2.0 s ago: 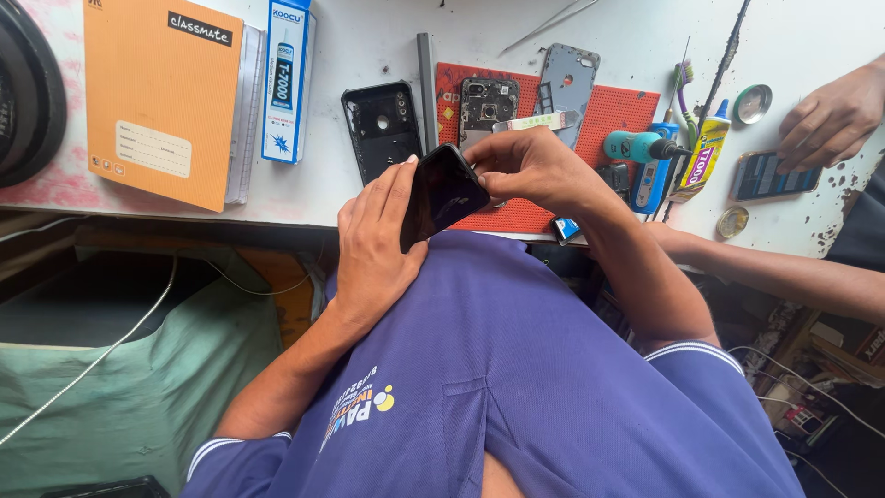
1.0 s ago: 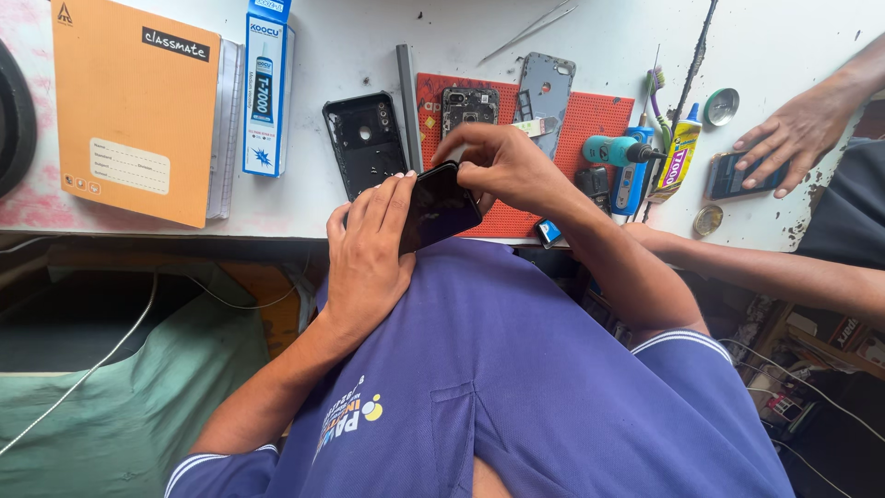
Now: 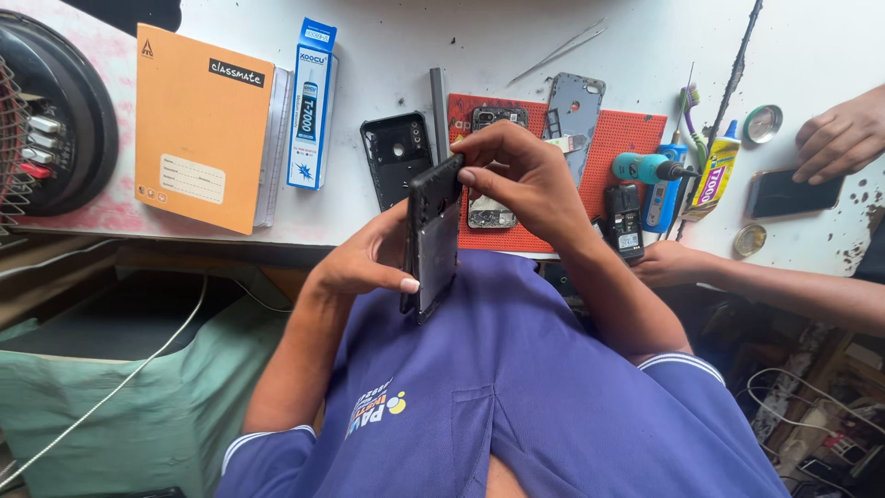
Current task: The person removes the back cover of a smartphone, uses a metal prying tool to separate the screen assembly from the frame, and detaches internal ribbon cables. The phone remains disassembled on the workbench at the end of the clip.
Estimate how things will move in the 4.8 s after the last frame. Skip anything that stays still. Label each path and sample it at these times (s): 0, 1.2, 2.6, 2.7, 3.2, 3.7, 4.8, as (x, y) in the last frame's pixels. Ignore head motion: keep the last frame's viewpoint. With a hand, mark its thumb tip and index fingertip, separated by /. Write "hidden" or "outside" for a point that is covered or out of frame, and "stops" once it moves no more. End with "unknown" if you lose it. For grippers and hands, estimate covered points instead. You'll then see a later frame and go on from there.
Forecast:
black smartphone: (429, 235) (383, 202) (402, 226) stops
black phone back frame with silver plate: (438, 238) (384, 203) (406, 227) stops
grey pen-shaped screwdriver: (441, 127) (441, 127) (514, 128) (511, 127) (498, 144) (508, 156) (507, 154)
left hand: (419, 291)/(454, 194) (328, 179)/(399, 157) (354, 181)/(398, 144) (359, 181)/(403, 144) (362, 182)/(401, 146) (363, 184)/(394, 140) (366, 183)/(395, 139)
right hand: (465, 178)/(458, 150) (438, 156)/(455, 113) (482, 143)/(508, 102) (478, 139)/(502, 100) (464, 151)/(495, 121) (478, 155)/(509, 133) (477, 154)/(508, 134)

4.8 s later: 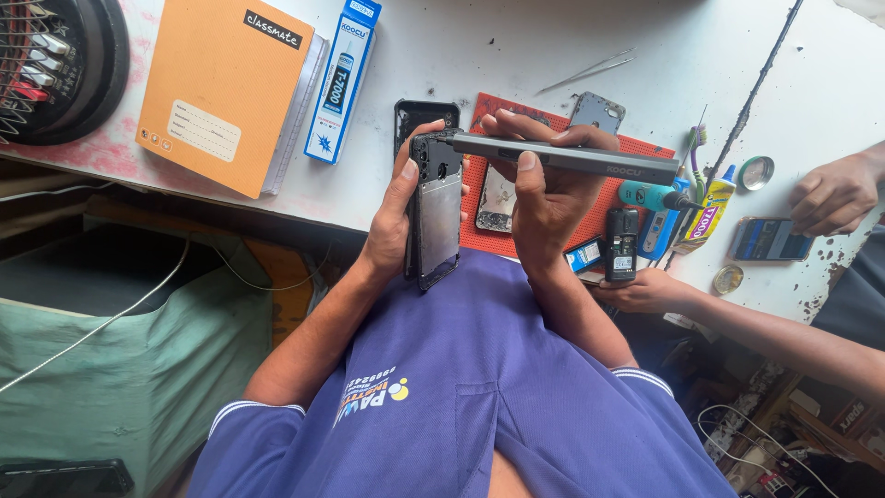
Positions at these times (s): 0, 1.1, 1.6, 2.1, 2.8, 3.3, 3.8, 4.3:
black smartphone: (433, 209) (436, 209) (410, 208) (410, 199) (392, 166) (351, 155) (296, 153) (396, 192)
black phone back frame with silver plate: (438, 210) (441, 210) (410, 210) (410, 201) (394, 167) (352, 156) (297, 154) (396, 193)
grey pen-shaped screwdriver: (560, 156) (580, 155) (596, 124) (580, 135) (464, 159) (426, 134) (395, 131) (446, 195)
left hand: (408, 162)/(438, 124) (414, 163)/(448, 128) (361, 149)/(432, 124) (360, 132)/(461, 147) (324, 113)/(423, 103) (267, 128)/(373, 87) (199, 129)/(305, 82) (338, 129)/(443, 137)
right hand: (526, 152)/(560, 137) (550, 153)/(590, 135) (586, 124)/(613, 101) (570, 141)/(590, 111) (497, 160)/(468, 152) (490, 166)/(485, 163) (530, 159)/(534, 165) (460, 187)/(443, 152)

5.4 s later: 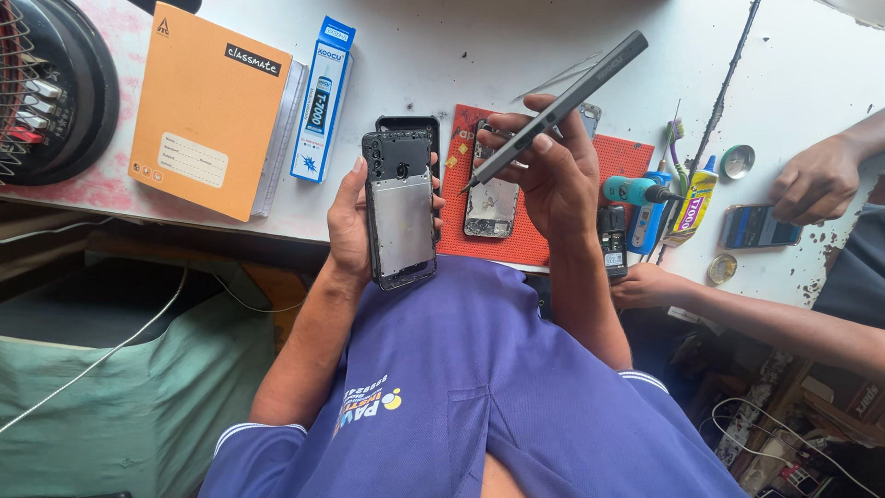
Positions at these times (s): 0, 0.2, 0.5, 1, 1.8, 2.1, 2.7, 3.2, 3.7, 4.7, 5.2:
black smartphone: (400, 210) (404, 208) (415, 210) (419, 214) (418, 214) (418, 213) (414, 208) (416, 209) (416, 209) (394, 207) (390, 219)
black phone back frame with silver plate: (401, 212) (406, 209) (419, 211) (423, 215) (424, 216) (424, 216) (420, 209) (423, 211) (422, 211) (403, 211) (398, 222)
grey pen-shaped screwdriver: (557, 111) (569, 117) (553, 140) (541, 143) (539, 147) (536, 150) (532, 133) (541, 146) (540, 146) (452, 136) (437, 135)
left hand: (355, 160)/(428, 156) (359, 158)/(432, 153) (376, 159)/(443, 167) (386, 164)/(452, 175) (389, 165)/(451, 176) (388, 164)/(452, 182) (387, 162)/(443, 180) (393, 167)/(443, 175) (391, 169)/(441, 180) (394, 179)/(415, 154) (397, 179)/(420, 169)
right hand: (543, 136)/(533, 100) (550, 130)/(544, 102) (511, 147)/(527, 117) (498, 148)/(517, 121) (493, 147)/(513, 125) (490, 151)/(511, 126) (498, 137)/(507, 110) (506, 141)/(515, 124) (508, 141)/(515, 125) (417, 156)/(425, 148) (422, 159)/(433, 148)

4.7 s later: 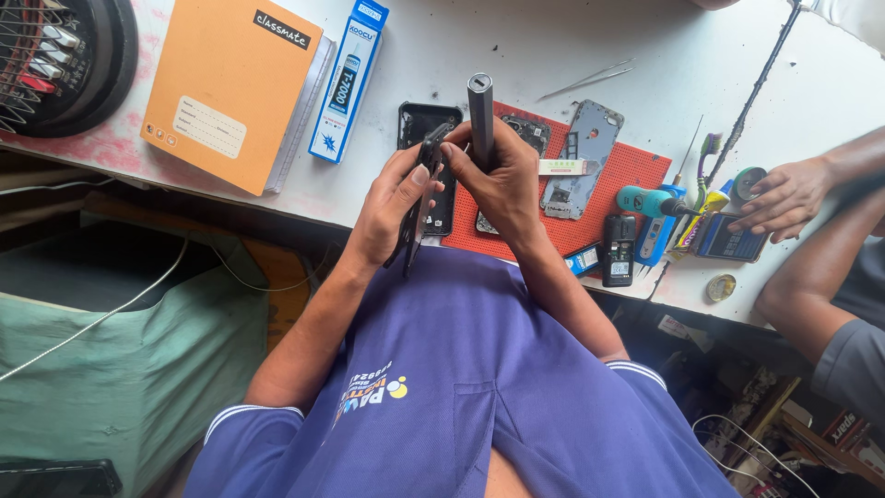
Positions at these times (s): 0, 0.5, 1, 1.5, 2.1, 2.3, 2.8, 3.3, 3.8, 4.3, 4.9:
black smartphone: (415, 198) (409, 209) (392, 211) (403, 214) (371, 187) (371, 176) (382, 168) (373, 169) (382, 168) stops
black phone back frame with silver plate: (423, 202) (415, 213) (400, 215) (407, 217) (377, 187) (381, 176) (440, 143) (479, 139) (445, 141) stops
grey pen-shaped screwdriver: (481, 131) (466, 129) (463, 131) (463, 125) (450, 141) (441, 153) (489, 149) (528, 150) (493, 150) (493, 140) (491, 129)
left hand: (420, 169)/(440, 146) (423, 169)/(443, 162) (395, 154)/(428, 189) (427, 173)/(425, 163) (338, 137)/(393, 151) (336, 130)/(386, 129) (335, 116)/(397, 112) (310, 121)/(392, 107) (314, 118)/(408, 105) (310, 118)/(406, 105) (358, 138)/(406, 113)
right hand: (444, 148)/(452, 141) (447, 151)/(460, 141) (437, 158)/(445, 150) (445, 153)/(452, 149) (446, 160)/(441, 153) (414, 184)/(426, 157) (466, 164)/(468, 144) (506, 156)/(504, 139) (475, 164)/(482, 142) (480, 164)/(502, 113) (468, 160)/(474, 125)

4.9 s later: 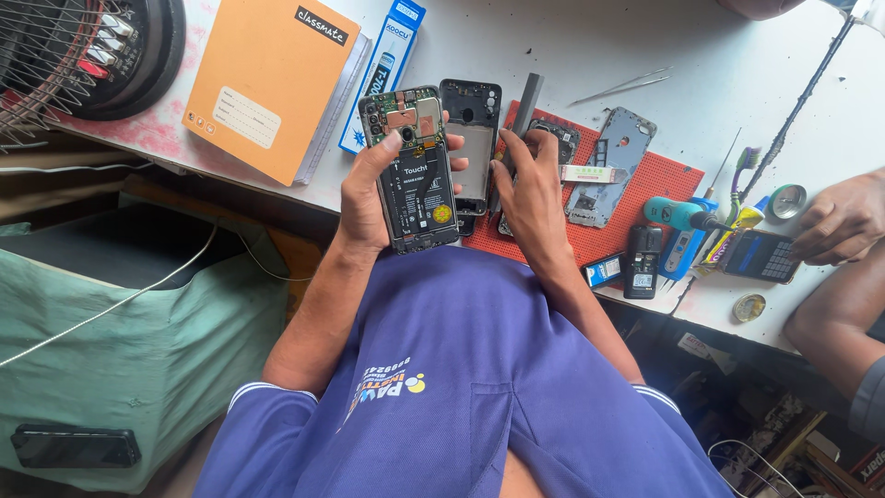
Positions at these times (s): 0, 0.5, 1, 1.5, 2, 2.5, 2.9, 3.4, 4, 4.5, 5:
black smartphone: (411, 170) (427, 177) (442, 189) (441, 189) (439, 191) (444, 195) (444, 191) (446, 190) stops
left hand: (390, 137)/(438, 115) (432, 158)/(454, 138) (447, 162)/(469, 159) (450, 166)/(470, 162) (446, 168)/(468, 164) (450, 170)/(472, 168) (453, 166)/(472, 165) (458, 162)/(474, 166) (454, 166)/(473, 167) (434, 141)/(483, 159) (434, 142)/(477, 158)
right hand: (495, 165)/(503, 131) (486, 168)/(494, 148) (472, 178)/(479, 163) (468, 177)/(477, 163) (470, 178)/(477, 168) (469, 179)/(481, 170) (471, 185)/(480, 167) (471, 179)/(475, 164) (476, 193)/(485, 180) (487, 162)/(497, 133) (469, 179)/(484, 139)

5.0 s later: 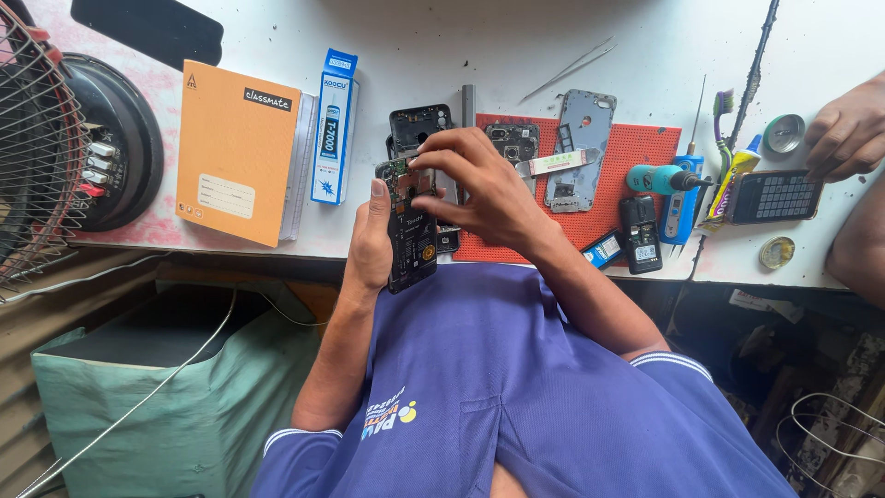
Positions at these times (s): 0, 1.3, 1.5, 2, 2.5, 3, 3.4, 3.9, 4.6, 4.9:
black smartphone: (408, 221) (407, 213) (408, 215) (393, 219) (389, 219) (394, 220) (399, 223) (400, 222) (403, 219) (407, 219)
left hand: (372, 182)/(428, 181) (366, 196)/(416, 166) (367, 195)/(417, 167) (340, 190)/(398, 170) (320, 190)/(402, 168) (326, 187)/(412, 174) (330, 190)/(415, 170) (330, 185)/(419, 173) (337, 187)/(417, 171) (349, 195)/(418, 174)
right hand: (419, 204)/(418, 165) (407, 206)/(405, 189) (407, 203)/(404, 188) (437, 181)/(433, 174) (453, 164)/(440, 155) (417, 172)/(409, 146) (447, 161)/(440, 144) (461, 179)/(456, 164) (439, 203)/(436, 181) (428, 215)/(424, 193)

